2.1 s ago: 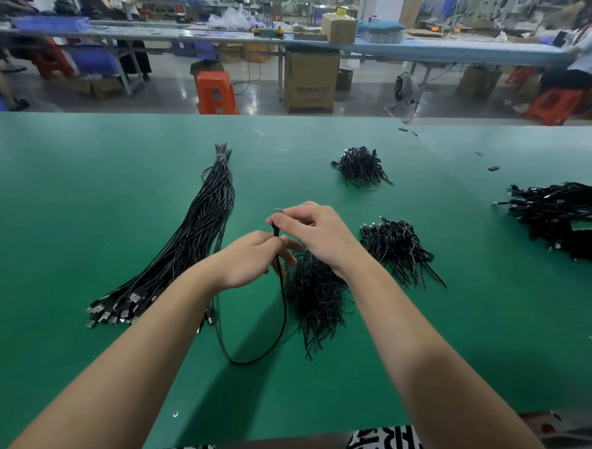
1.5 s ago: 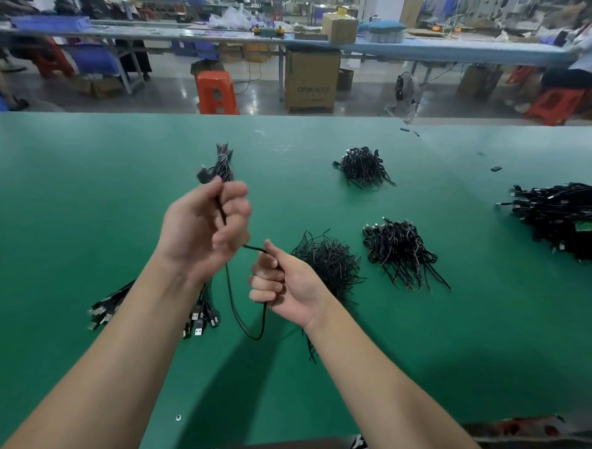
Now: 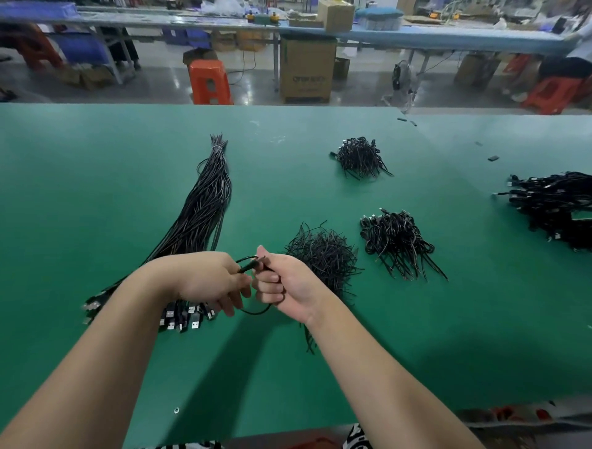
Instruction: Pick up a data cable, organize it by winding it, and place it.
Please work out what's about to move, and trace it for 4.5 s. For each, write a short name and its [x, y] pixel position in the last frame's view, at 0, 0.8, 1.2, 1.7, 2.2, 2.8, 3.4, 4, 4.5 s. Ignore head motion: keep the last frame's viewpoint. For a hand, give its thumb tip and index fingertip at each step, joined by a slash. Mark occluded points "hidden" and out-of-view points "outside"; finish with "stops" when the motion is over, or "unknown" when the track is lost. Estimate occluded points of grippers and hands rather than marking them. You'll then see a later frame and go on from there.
black USB data cable: [248, 263] [226, 256] [252, 251] [234, 241] [236, 239] [258, 256] [269, 242] [264, 246] [269, 256]
left hand: [251, 274]/[245, 296] [220, 200]/[242, 213] [252, 262]/[249, 284] [231, 207]/[253, 208] [239, 204]/[256, 215] [270, 233]/[288, 253] [254, 229]/[267, 255] [261, 220]/[256, 241] [266, 239]/[261, 252]
right hand: [255, 247]/[258, 266] [260, 256]/[263, 275] [263, 243]/[263, 262] [259, 249]/[260, 270] [251, 270]/[248, 270] [254, 279]/[267, 272] [264, 258]/[273, 252] [265, 256]/[278, 264] [255, 262]/[256, 262]

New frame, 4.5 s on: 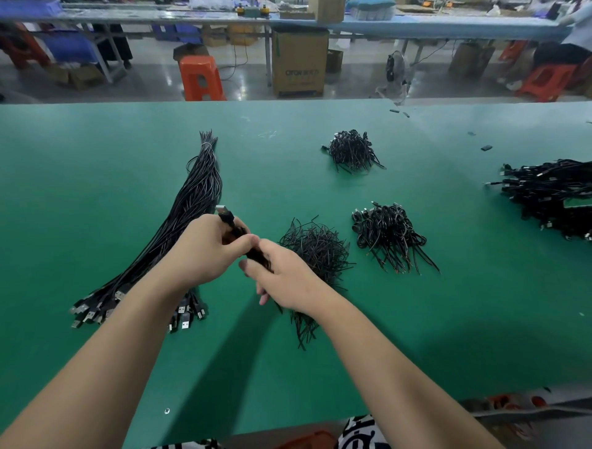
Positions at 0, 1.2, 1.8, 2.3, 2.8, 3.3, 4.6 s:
black USB data cable: [256, 254] [297, 223] [300, 224] [276, 234] [277, 236] [263, 246] [255, 264]
black twist tie: hidden hidden [269, 273] [269, 238] [270, 242] hidden [259, 251]
left hand: [253, 237]/[247, 250] [275, 274]/[270, 280] [267, 274]/[267, 274] [263, 240]/[268, 235] [261, 247]/[264, 248] [262, 229]/[266, 236] [262, 249]/[251, 260]
right hand: [242, 261]/[243, 260] [301, 227]/[298, 244] [306, 229]/[299, 245] [281, 239]/[275, 256] [282, 240]/[275, 254] [264, 238]/[265, 258] [260, 260]/[273, 268]

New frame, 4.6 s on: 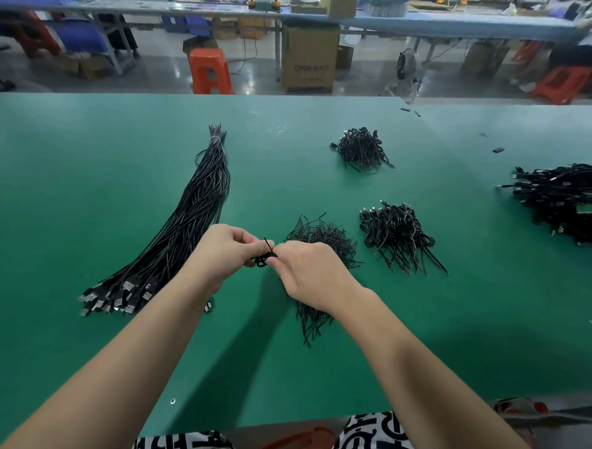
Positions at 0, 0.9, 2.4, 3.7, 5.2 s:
black USB data cable: [264, 259] [271, 254] [276, 239] [281, 245] [280, 246]
black twist tie: [268, 246] [269, 244] [261, 233] [277, 234] [277, 237]
left hand: [271, 245]/[260, 255] [266, 249]/[268, 251] [264, 236]/[263, 239] [258, 236]/[267, 237] [257, 238]/[267, 241]
right hand: [269, 256]/[282, 264] [274, 255]/[280, 259] [268, 245]/[262, 228] [278, 229]/[279, 230] [275, 230]/[272, 250]

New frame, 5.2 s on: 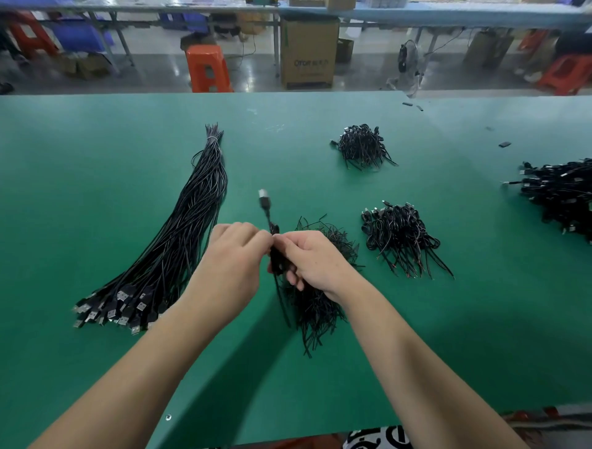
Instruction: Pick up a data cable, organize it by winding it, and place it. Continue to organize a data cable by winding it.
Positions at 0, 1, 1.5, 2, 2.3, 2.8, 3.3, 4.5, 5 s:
black USB data cable: [277, 255] [276, 252] [274, 253] [270, 258] [298, 238] [373, 215] [369, 217] hidden hidden
left hand: [252, 247]/[263, 250] [268, 249]/[247, 236] [263, 243]/[267, 249] [267, 236]/[264, 254] [239, 241]/[240, 244] [224, 281]/[219, 273] [226, 278]/[219, 272] [228, 275]/[220, 276] [191, 277]/[181, 267]
right hand: [271, 237]/[269, 259] [273, 240]/[255, 248] [267, 247]/[263, 256] [267, 262]/[260, 263] [293, 240]/[289, 245] [366, 210]/[375, 216] [373, 225]/[380, 226] [244, 284]/[239, 272] [243, 290]/[237, 273]

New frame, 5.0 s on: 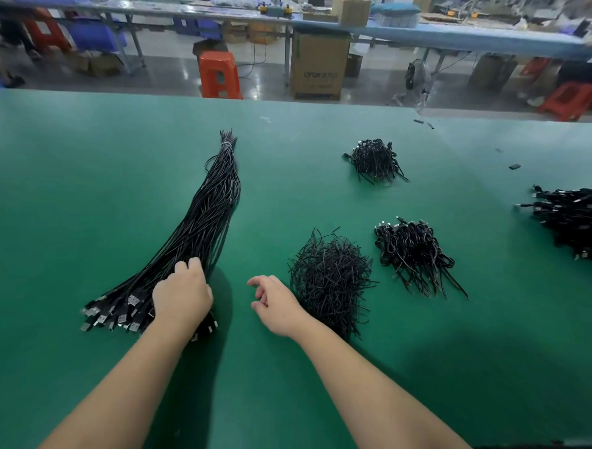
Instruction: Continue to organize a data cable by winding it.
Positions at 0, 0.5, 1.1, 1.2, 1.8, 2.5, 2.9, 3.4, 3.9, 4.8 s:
black USB data cable: hidden hidden [236, 281] [238, 279] [236, 265] [249, 273] [255, 284] [276, 357] [288, 342] [312, 344]
left hand: [202, 284]/[194, 273] [195, 278]/[197, 264] [236, 272]/[239, 273] [234, 270]/[241, 267] [225, 264]/[223, 267] [239, 289]/[229, 297] [250, 295]/[244, 305] [277, 279]/[280, 259] [289, 211]/[306, 229] [274, 192]/[300, 209]
right hand: [255, 301]/[249, 282] [253, 300]/[245, 289] [242, 296]/[246, 298] [248, 291]/[249, 303] [253, 295]/[259, 311] [321, 199]/[311, 216] [340, 174]/[327, 192] [303, 201]/[312, 225] [308, 205]/[270, 233] [278, 273]/[265, 310]

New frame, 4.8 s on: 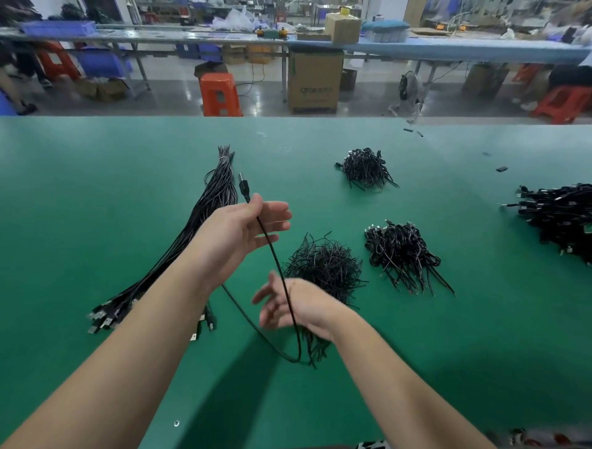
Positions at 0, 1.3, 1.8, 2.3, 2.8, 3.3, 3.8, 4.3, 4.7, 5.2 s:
black USB data cable: [297, 333] [270, 244] [269, 239] [261, 231] [242, 254] [261, 256] [249, 245] [259, 251] [265, 229] [267, 240]
left hand: [259, 197]/[284, 212] [260, 248]/[271, 283] [269, 257]/[278, 276] [259, 229]/[283, 232] [202, 189]/[228, 187] [254, 259]/[258, 272] [225, 206]/[255, 203] [256, 252]/[263, 281] [264, 229]/[273, 250] [262, 209]/[285, 208]
right hand: [267, 272]/[256, 307] [283, 223]/[291, 249] [276, 225]/[284, 248] [271, 226]/[279, 251] [259, 265]/[266, 286] [274, 250]/[280, 268] [264, 257]/[269, 278] [275, 239]/[280, 257] [277, 228]/[279, 249] [279, 234]/[280, 255]

